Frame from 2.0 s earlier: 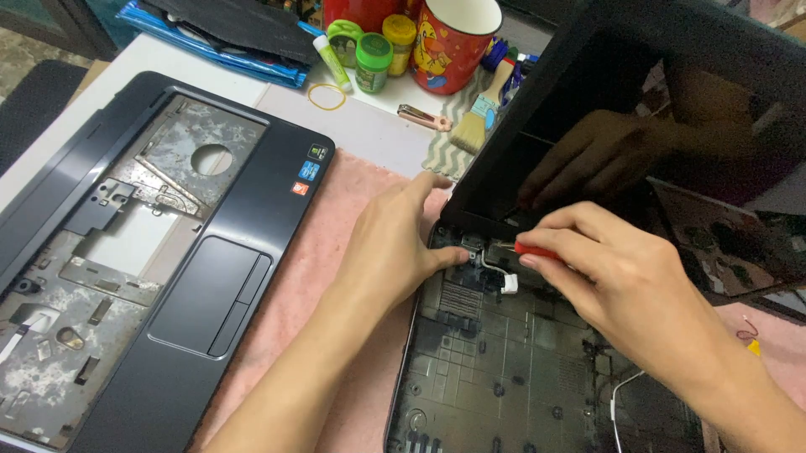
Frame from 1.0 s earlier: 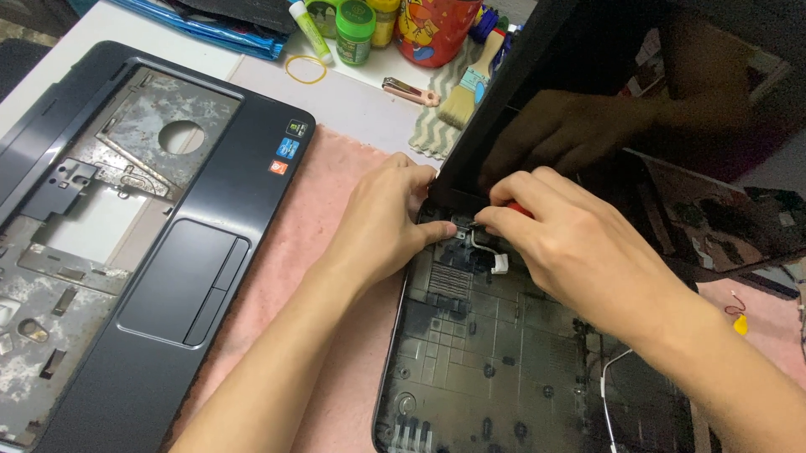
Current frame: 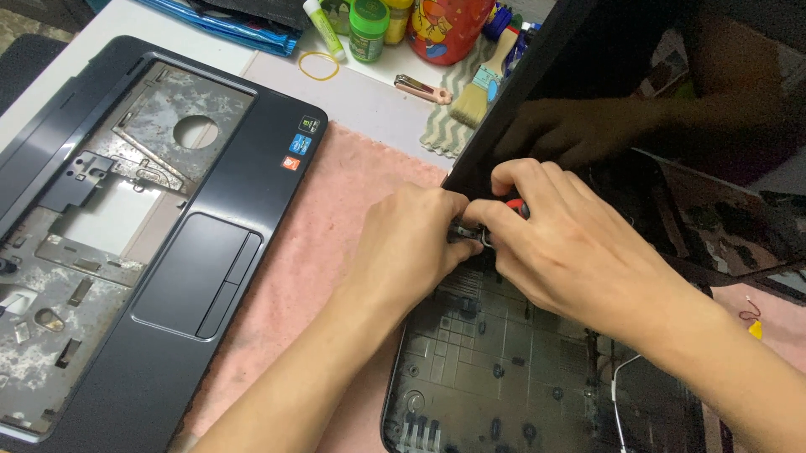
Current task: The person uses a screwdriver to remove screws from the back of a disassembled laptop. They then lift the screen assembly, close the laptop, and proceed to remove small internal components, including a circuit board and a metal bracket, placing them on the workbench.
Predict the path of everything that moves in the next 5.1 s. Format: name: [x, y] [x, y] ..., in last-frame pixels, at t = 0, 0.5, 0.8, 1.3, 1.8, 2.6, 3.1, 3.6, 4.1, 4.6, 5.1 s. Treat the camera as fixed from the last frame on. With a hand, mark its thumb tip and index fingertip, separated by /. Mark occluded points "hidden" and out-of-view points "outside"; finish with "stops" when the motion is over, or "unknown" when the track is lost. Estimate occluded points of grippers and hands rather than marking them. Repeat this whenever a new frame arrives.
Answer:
red-handled screwdriver: [515, 206] [513, 220] [495, 223] [510, 217] [585, 239] [620, 363] [588, 335] [590, 338] [593, 341] stops
left hand: [473, 249]/[462, 226] [469, 234]/[459, 232] [472, 234]/[483, 223] [469, 233]/[477, 212] [468, 229]/[453, 244] [513, 276]/[540, 305] [526, 233]/[571, 289] [498, 244]/[558, 306] [540, 263]/[600, 335] [563, 293]/[609, 346] [545, 316]/[598, 348]
right hand: [501, 237]/[482, 210] [512, 247]/[485, 229] [503, 238]/[498, 227] [523, 225]/[505, 213] [601, 253]/[593, 238] [611, 371]/[594, 312] [574, 349]/[585, 290] [582, 359]/[552, 343] [600, 364]/[582, 347] [589, 372]/[568, 368] [692, 381]/[660, 379]

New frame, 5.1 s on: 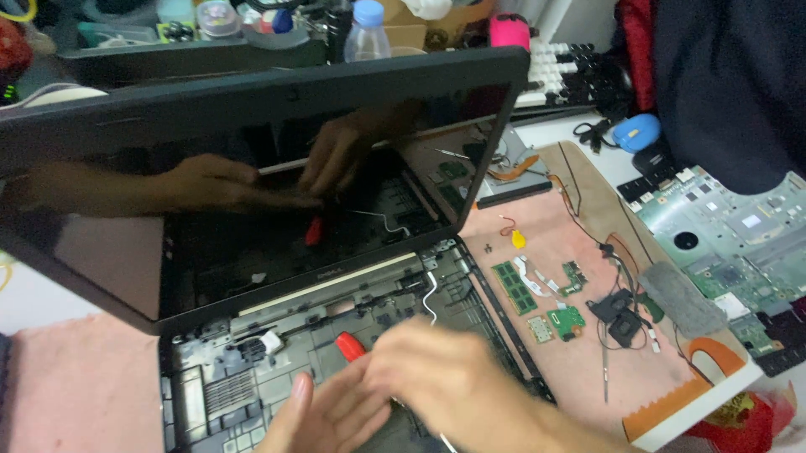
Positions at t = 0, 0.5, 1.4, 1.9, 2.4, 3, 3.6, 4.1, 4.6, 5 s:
black Dell laptop screen assembly: [277, 195] [277, 195] [277, 195] [317, 176] [326, 173] [317, 179] [322, 182] [334, 199] [339, 220] [381, 358]
left hand: [304, 372]/[374, 359] [299, 350]/[317, 340] [67, 336]/[131, 255] [101, 331]/[76, 268] [139, 328]/[73, 281] [144, 332]/[55, 270] [133, 333]/[43, 272] [153, 340]/[42, 292] [157, 333]/[141, 343] [144, 374]/[205, 334]
right hand: [381, 373]/[372, 383] [499, 238]/[497, 233] [503, 202]/[473, 202] [478, 211]/[465, 167] [479, 209]/[483, 163] [473, 213]/[487, 162] [469, 217]/[486, 166] [473, 212]/[479, 179] [477, 235]/[486, 209] [488, 272]/[487, 258]

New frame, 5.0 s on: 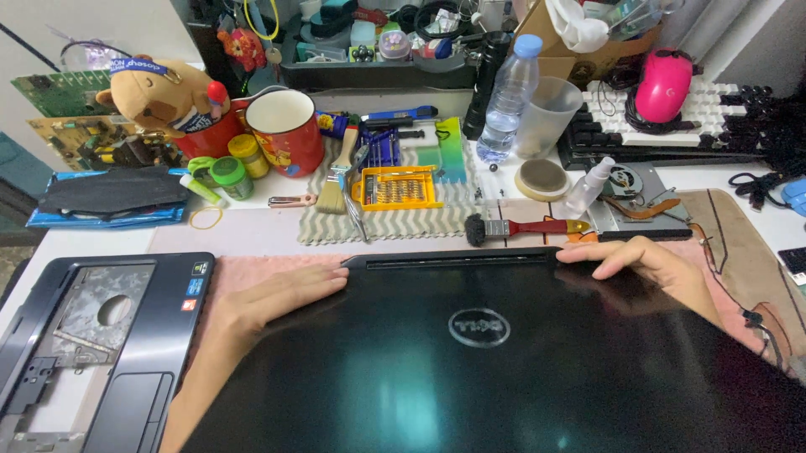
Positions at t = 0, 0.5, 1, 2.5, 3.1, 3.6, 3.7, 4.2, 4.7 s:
black Dell laptop screen assembly: [479, 346] [459, 359] [455, 360] stops
long black plastic hinge cover strip: [453, 258] [453, 258] [453, 258] [453, 258] [429, 266] [422, 252] [423, 252] [414, 263] [425, 263]
left hand: [301, 301]/[344, 285] [297, 292]/[337, 275] [301, 302]/[338, 248] [287, 295]/[323, 264] [346, 261]/[348, 256] [344, 251]/[351, 259] [344, 252]/[347, 247] [349, 270]/[354, 264] [354, 271]/[356, 264]
right hand: [600, 296]/[602, 282] [585, 302]/[572, 280] [571, 298]/[555, 255] [600, 281]/[538, 265] [528, 254]/[518, 238] [523, 244]/[515, 238] [526, 247]/[516, 239] [515, 259]/[510, 258] [516, 253]/[509, 252]

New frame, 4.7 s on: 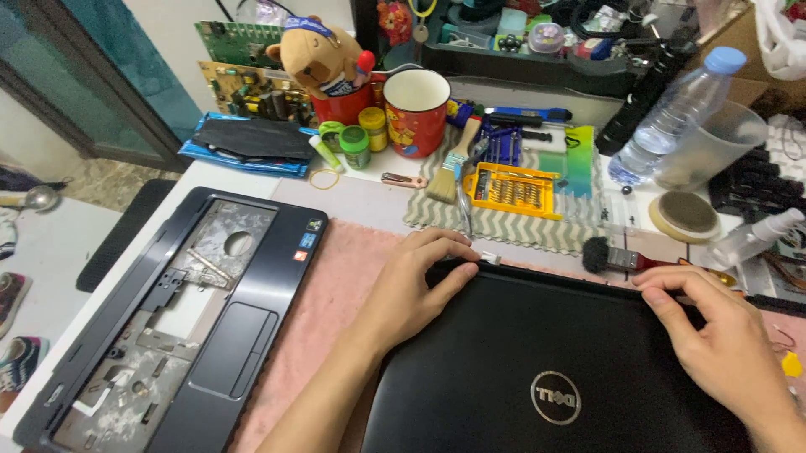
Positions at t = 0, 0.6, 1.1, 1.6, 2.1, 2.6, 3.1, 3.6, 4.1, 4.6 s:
black Dell laptop screen assembly: [554, 390] [554, 390] [554, 390] [554, 390] [554, 390] [565, 392] [648, 374] [664, 347] outside [681, 416]
long black plastic hinge cover strip: [558, 281] [576, 277] [319, 379] [247, 363] [407, 359] stops
left hand: [475, 268]/[476, 262] [481, 265]/[477, 262] [370, 349]/[368, 352] [285, 399]/[269, 378] [382, 385]/[365, 329] [397, 385]/[385, 337] [297, 430]/[343, 281] [432, 334]/[412, 279] [442, 402]/[448, 401] [492, 428]/[521, 412]
right hand: [650, 294]/[639, 290] [669, 291]/[658, 286] [663, 301]/[646, 247] [655, 321]/[639, 302] [750, 448]/[745, 406] outside/[749, 407] outside outside outside outside

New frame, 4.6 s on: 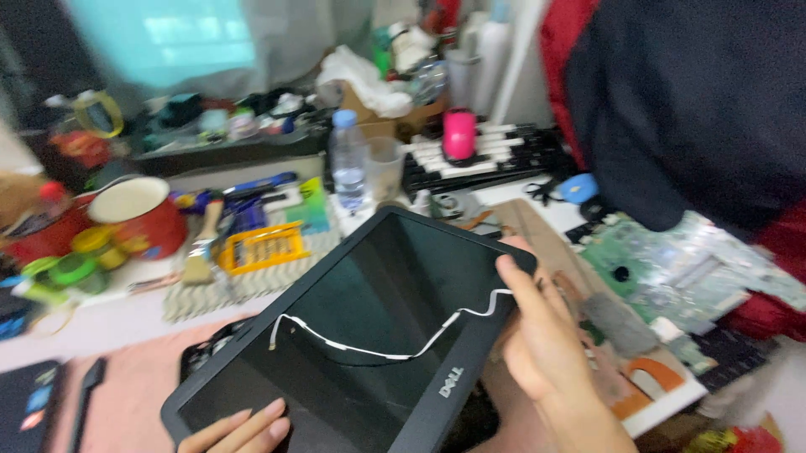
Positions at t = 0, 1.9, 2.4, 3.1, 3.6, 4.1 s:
red-handled screwdriver: [360, 388] [360, 388] [360, 388] [360, 388] [364, 371] [432, 309]
black Dell laptop screen assembly: [359, 346] [609, 136] [620, 142] [530, 204] stops
right hand: [512, 259]/[507, 238] [704, 97]/[767, 57] [709, 105]/[778, 61] [411, 289]/[404, 280] [347, 388]/[326, 350] [417, 297]/[412, 272]

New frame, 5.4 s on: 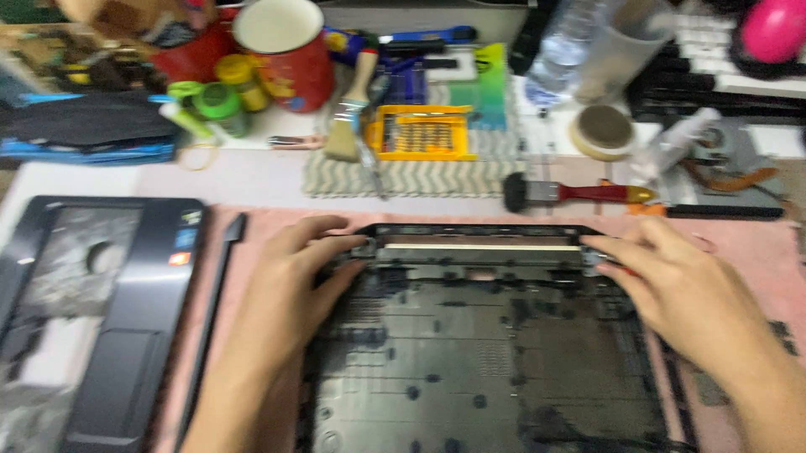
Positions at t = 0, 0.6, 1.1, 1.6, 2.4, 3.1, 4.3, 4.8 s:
red-handled screwdriver: [617, 268] [662, 269] [702, 269] [567, 360] [496, 254] [364, 130] [381, 178] [376, 167]
small metal hinge bracket: [364, 250] [370, 251] [354, 247] [478, 336] [407, 289] [346, 237] [348, 187] [348, 179]
small metal hinge bracket: [592, 260] [623, 247] [652, 248] [525, 351] [438, 275] hidden hidden hidden
left hand: [361, 262]/[365, 241] [359, 257]/[367, 239] [360, 268]/[363, 236] [476, 342]/[473, 313] [404, 291]/[408, 270] [335, 237]/[340, 222] [316, 222]/[319, 195] [306, 224]/[318, 206]
right hand: [605, 276]/[590, 239] [627, 262]/[612, 229] [655, 258]/[649, 228] [544, 359]/[521, 324] [439, 255]/[437, 238] [354, 135]/[375, 162] [351, 199]/[335, 154] [352, 183]/[343, 158]

